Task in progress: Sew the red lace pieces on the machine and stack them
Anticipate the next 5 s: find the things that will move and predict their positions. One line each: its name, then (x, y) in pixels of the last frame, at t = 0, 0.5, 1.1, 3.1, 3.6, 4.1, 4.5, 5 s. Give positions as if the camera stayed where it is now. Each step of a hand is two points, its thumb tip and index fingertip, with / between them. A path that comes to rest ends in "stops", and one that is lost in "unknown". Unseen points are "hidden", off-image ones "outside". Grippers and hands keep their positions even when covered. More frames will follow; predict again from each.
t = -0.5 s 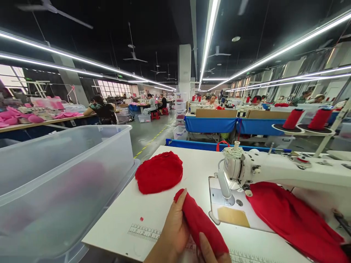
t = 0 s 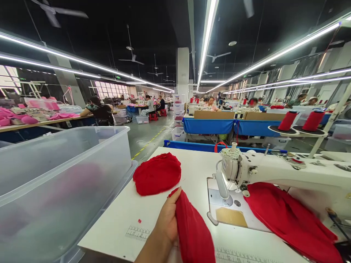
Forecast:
red lace piece: (194, 230) (169, 235) (196, 233) (258, 212) stops
red lace piece: (157, 174) (157, 174) (157, 174) (163, 172) (162, 173) (161, 187) (181, 245) (185, 250)
left hand: (184, 186)/(184, 196) (180, 221)/(174, 223) (181, 212)/(184, 218) (171, 171)/(171, 170) (164, 169)/(163, 167) (176, 169)/(176, 173) (191, 214)/(195, 215) outside/(190, 257)

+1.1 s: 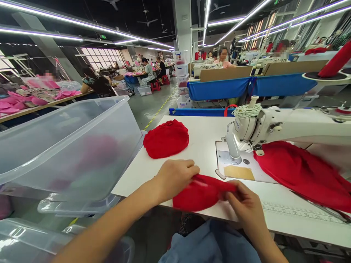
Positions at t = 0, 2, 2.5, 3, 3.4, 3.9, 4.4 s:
red lace piece: (202, 192) (278, 172) stops
red lace piece: (166, 139) (166, 138) (165, 140) (161, 151) (187, 203) (192, 206) (190, 214)
left hand: (187, 171)/(191, 176) (176, 138)/(176, 136) (168, 136)/(167, 134) (178, 133)/(180, 138) (197, 174)/(201, 174) (192, 213)/(198, 205) (201, 218)/(208, 214)

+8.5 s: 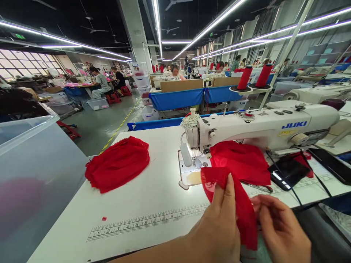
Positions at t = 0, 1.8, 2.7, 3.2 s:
red lace piece: (233, 203) (209, 182) stops
red lace piece: (118, 164) (120, 183) (171, 212) (169, 208)
left hand: (236, 217)/(226, 174) (106, 172)/(110, 175) (161, 187)/(167, 185) (161, 180)/(162, 185)
right hand: (258, 202)/(259, 194) (176, 221)/(174, 211) (176, 196)/(178, 191) (167, 219)/(170, 222)

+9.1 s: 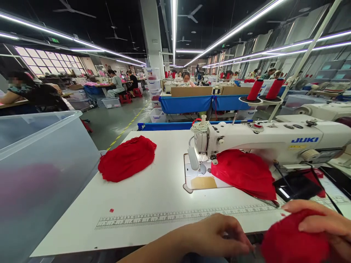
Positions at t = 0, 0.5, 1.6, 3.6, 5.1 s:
red lace piece: (251, 215) (270, 203) (251, 173) (238, 176) (238, 176)
red lace piece: (127, 159) (127, 159) (127, 159) (130, 174) (191, 247)

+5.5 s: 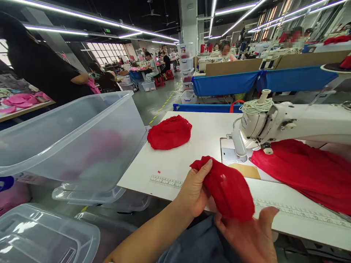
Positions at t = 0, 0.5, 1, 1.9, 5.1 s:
red lace piece: (226, 188) (217, 196) (228, 189) (229, 182) (308, 182)
red lace piece: (169, 132) (169, 132) (169, 132) (169, 132) (171, 151)
left hand: (214, 158)/(211, 164) (199, 151)/(199, 158) (212, 182)/(212, 181) (203, 171)/(204, 174) (177, 130)/(176, 138)

